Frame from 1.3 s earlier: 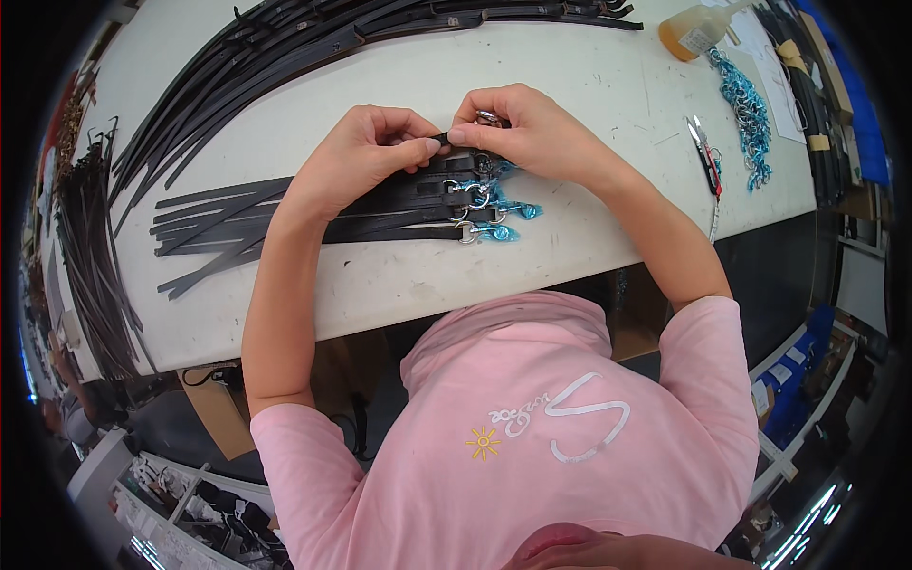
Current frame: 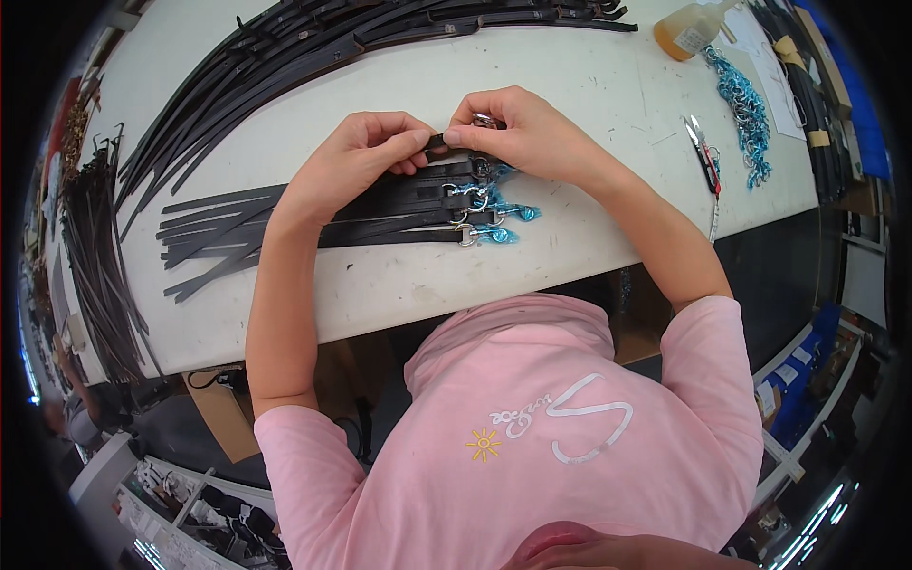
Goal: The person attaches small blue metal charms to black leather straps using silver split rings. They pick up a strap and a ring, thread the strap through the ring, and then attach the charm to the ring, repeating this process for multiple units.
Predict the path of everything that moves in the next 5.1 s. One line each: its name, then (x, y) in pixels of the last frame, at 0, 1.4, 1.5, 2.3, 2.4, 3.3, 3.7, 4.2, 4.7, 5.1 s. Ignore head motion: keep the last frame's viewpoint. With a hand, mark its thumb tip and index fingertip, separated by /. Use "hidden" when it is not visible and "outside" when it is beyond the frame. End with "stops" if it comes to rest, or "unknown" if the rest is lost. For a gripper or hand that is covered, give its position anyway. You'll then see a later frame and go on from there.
black leather strap with attached clasp: (342, 191) (321, 181) (322, 181) (325, 176) (317, 171) (306, 221) stops
black leather strap with bent end: hidden hidden hidden hidden hidden (381, 136) (399, 148) (395, 141) (394, 140) (401, 133)
blue-wrapped metal clasp with silver ring: hidden hidden hidden hidden hidden (477, 129) (464, 139) (463, 125) stops
left hand: (433, 141)/(435, 150) (444, 146)/(437, 151) (445, 146)/(438, 152) (439, 144)/(442, 129) (431, 146)/(434, 126) (422, 131)/(421, 120) (444, 133)/(438, 137) stops
right hand: (450, 138)/(460, 143) (463, 147)/(469, 147) (462, 145)/(468, 146) (460, 122)/(464, 137) (470, 100)/(470, 122) (487, 122)/(445, 102) (480, 131)/(441, 113) (480, 111)/(465, 105) (470, 130)/(455, 116) (466, 135)/(467, 121)

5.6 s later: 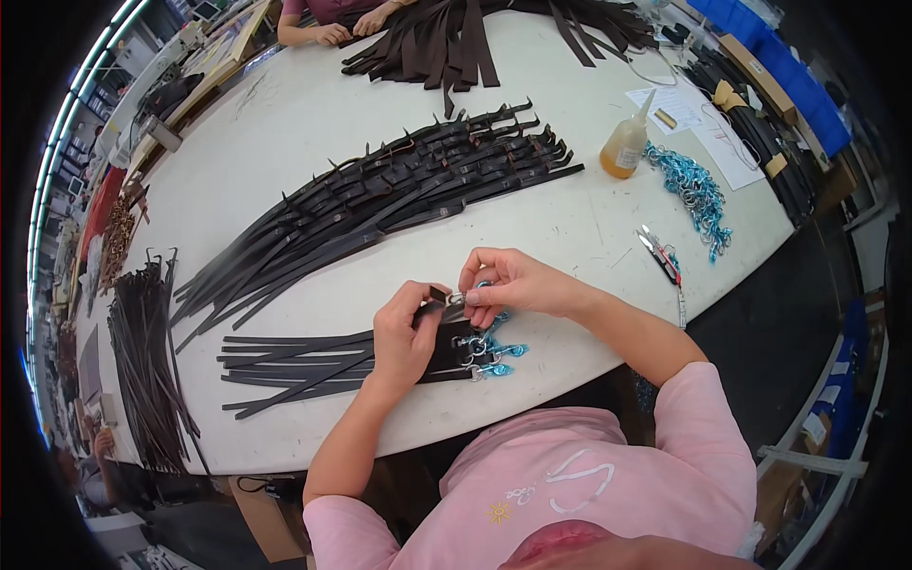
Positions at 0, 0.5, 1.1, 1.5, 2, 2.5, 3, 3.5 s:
black leather strap with bent end: (422, 312) (423, 315) (416, 302) (369, 335) (355, 348) (366, 376) (339, 377) (269, 339)
blue-wrapped metal clasp with silver ring: (462, 298) (457, 314) (466, 278) (469, 253) (423, 286) (415, 343) (429, 297) (446, 243)
left hand: (435, 304)/(439, 296) (440, 309)/(443, 305) (443, 305)/(433, 288) (368, 306)/(373, 309) (356, 321)/(348, 336) (360, 340)/(356, 328) (336, 350)/(337, 346) (269, 290)/(282, 290)
right hand: (468, 294)/(467, 289) (466, 318)/(463, 307) (470, 281)/(456, 267) (476, 260)/(466, 253) (444, 294)/(435, 281) (443, 345)/(431, 340) (468, 361)/(449, 358) (461, 254)/(446, 249)

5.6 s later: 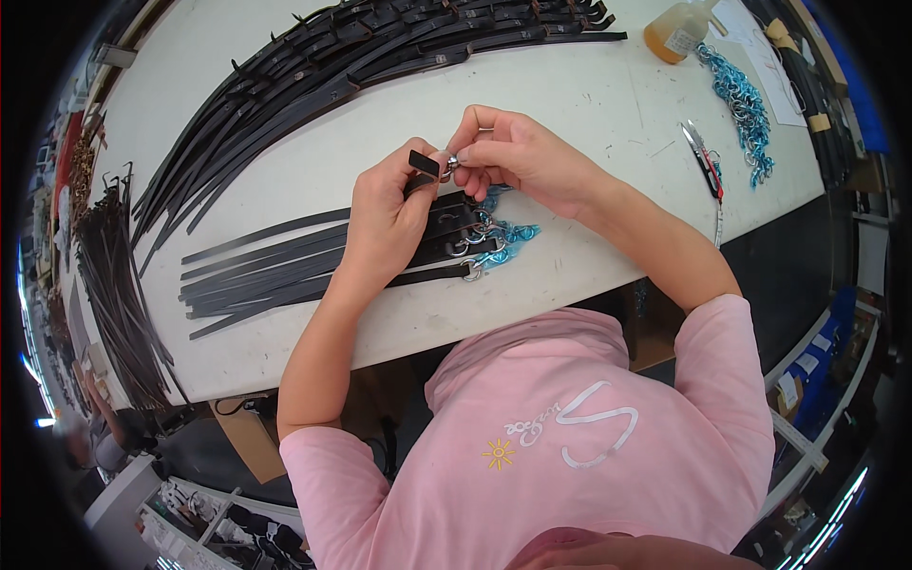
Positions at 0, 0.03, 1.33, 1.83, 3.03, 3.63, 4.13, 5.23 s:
black leather strap with bent end: (413, 182) (415, 183) (400, 143) (410, 148) (317, 198) (317, 196) (320, 199) (327, 198)
blue-wrapped metal clasp with silver ring: (452, 165) (453, 166) (443, 157) (451, 154) (453, 157) (454, 161) (457, 160) (478, 170)
left hand: (432, 178)/(437, 175) (431, 179)/(437, 174) (429, 135)/(432, 167) (437, 146)/(437, 160) (444, 178)/(437, 142) (442, 181)/(444, 144) (451, 182)/(447, 146) (461, 176)/(452, 146)
right hand: (458, 153)/(453, 156) (459, 153)/(454, 155) (449, 150)/(456, 167) (455, 142)/(461, 157) (465, 147)/(469, 161) (462, 144)/(473, 186) (465, 146)/(468, 175) (471, 155)/(468, 165)

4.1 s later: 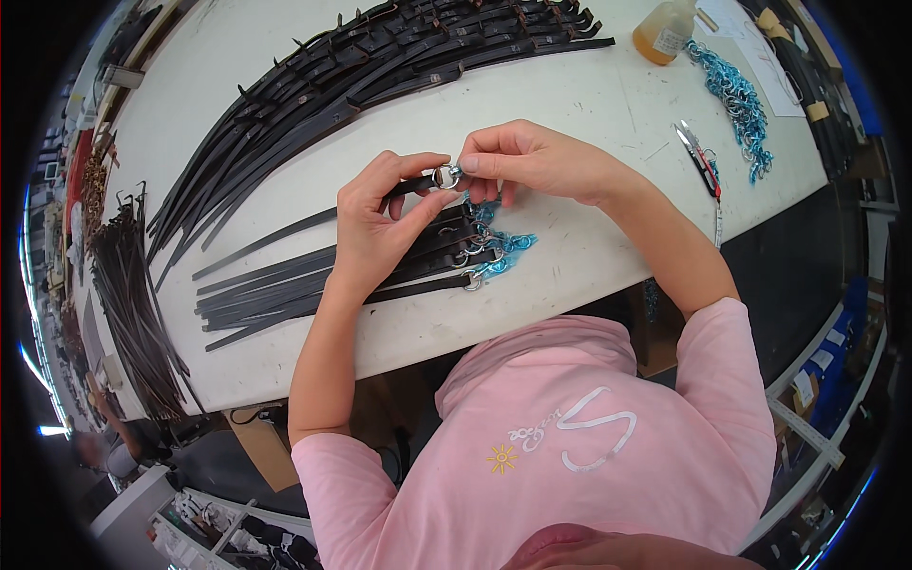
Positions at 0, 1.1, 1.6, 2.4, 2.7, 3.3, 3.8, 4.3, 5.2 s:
blue-wrapped metal clasp with silver ring: (452, 175) (473, 183) (477, 169) (472, 178) (470, 181) (481, 161) (472, 181) (473, 185) (474, 168)

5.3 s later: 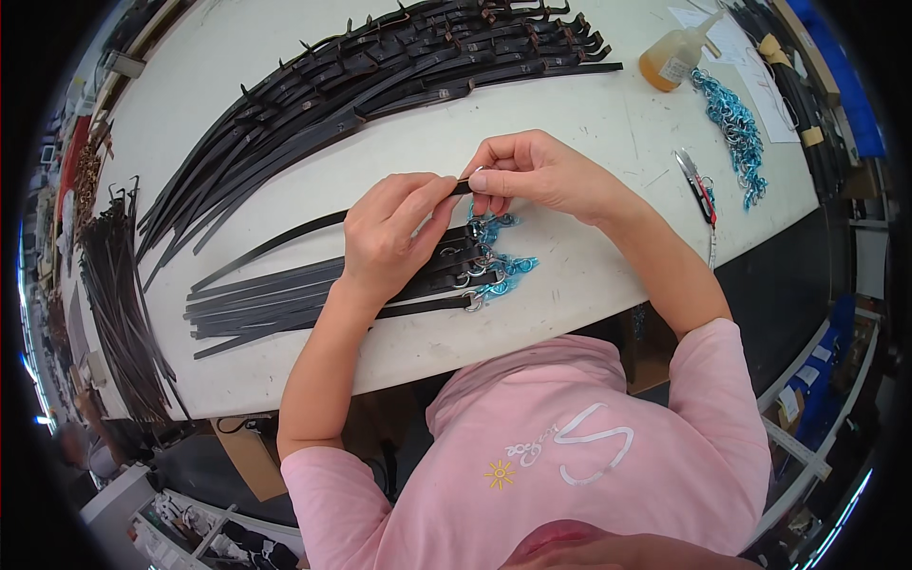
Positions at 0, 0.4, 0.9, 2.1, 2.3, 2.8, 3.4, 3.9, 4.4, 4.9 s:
black leather strap with bent end: (328, 221) (327, 224) (326, 227) (328, 239) (329, 240) (331, 246) (332, 240) (332, 238) (323, 243) (331, 243)
left hand: (445, 197)/(448, 181) (452, 198)/(454, 181) (446, 187)/(449, 178) (454, 181)/(456, 203) (454, 184)/(456, 200) (459, 197)/(460, 198) (454, 197)/(450, 197) (454, 192)/(450, 200) (441, 193)/(457, 202) (457, 193)/(457, 208)

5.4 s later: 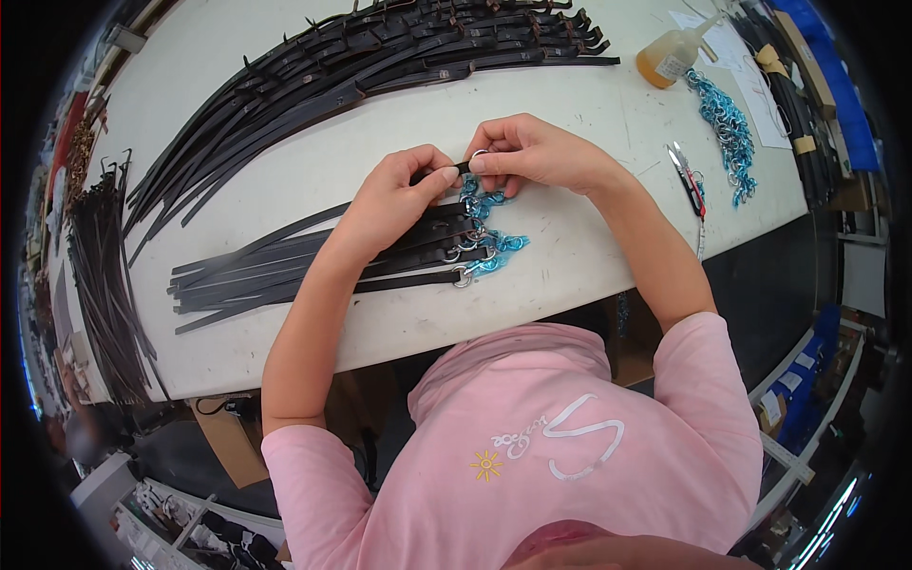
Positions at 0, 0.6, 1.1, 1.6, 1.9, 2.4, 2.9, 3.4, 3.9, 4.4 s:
black leather strap with bent end: (326, 215) (328, 210) (328, 210) (324, 210) (318, 215) (317, 218) (307, 214) (309, 225) stops
blue-wrapped metal clasp with silver ring: (479, 161) (480, 157) (478, 158) (473, 164) (469, 167) (464, 173) (474, 182) hidden hidden hidden
left hand: (455, 174)/(451, 186) (440, 171)/(435, 182) (440, 170)/(434, 181) (446, 176)/(443, 183) (440, 170)/(435, 180) (439, 169)/(434, 179) (452, 180)/(446, 180) (439, 173)/(441, 180) (423, 175)/(426, 190) (430, 169)/(430, 186)
right hand: (472, 166)/(473, 171) (474, 161)/(469, 163) (474, 163)/(469, 164) (455, 176)/(470, 189) (463, 155)/(468, 179) (463, 172)/(468, 182) (465, 168)/(479, 186) (458, 181)/(464, 176) (445, 180)/(449, 179) (453, 168)/(453, 172)

